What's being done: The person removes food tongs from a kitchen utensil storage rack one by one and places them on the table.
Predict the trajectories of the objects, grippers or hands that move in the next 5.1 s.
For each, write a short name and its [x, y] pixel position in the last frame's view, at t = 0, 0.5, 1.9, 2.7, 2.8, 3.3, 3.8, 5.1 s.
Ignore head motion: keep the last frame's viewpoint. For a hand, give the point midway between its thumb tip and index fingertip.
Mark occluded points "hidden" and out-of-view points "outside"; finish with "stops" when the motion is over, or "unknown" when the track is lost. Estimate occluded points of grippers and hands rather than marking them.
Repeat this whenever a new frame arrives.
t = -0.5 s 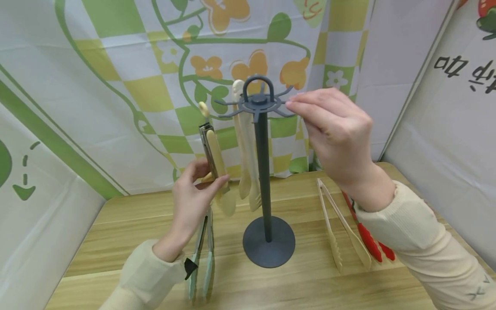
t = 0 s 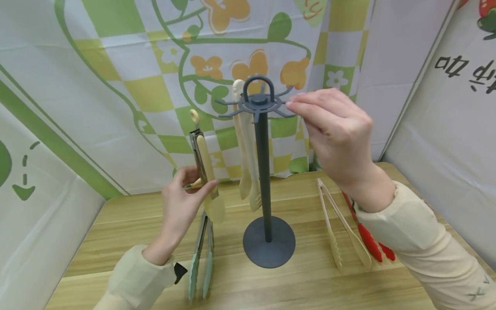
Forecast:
yellow-tipped metal tongs: [205, 166] [196, 176] [171, 202] [168, 221] [168, 224] [170, 235] [172, 240] [176, 245]
left hand: [205, 176] [195, 180] [167, 200] [166, 215] [166, 218] [167, 227] [170, 233] [175, 241]

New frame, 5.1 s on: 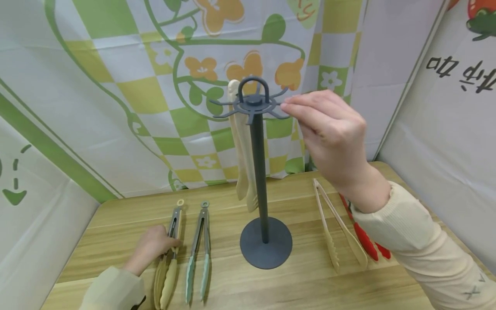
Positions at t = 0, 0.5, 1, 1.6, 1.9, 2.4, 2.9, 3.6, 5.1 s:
left hand: [171, 244] [173, 244] [174, 244] [174, 240] [177, 225] [195, 201] [212, 194] [230, 182] [242, 169]

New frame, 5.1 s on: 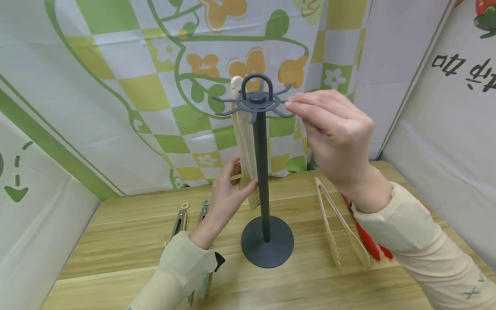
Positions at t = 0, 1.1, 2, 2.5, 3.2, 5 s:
cream plastic tongs: [245, 144] [240, 140] [221, 155] [208, 164] [194, 175] [154, 196]
left hand: [244, 168] [242, 162] [222, 174] [208, 182] [194, 190] [156, 207]

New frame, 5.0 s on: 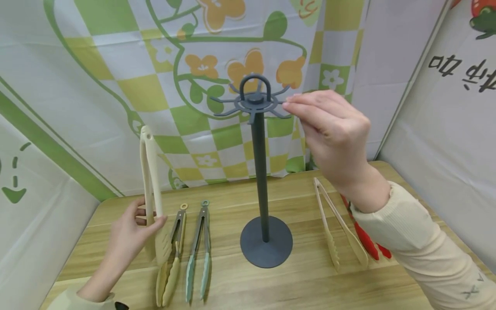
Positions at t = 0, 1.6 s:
cream plastic tongs: [153, 196] [137, 226]
left hand: [155, 207] [138, 232]

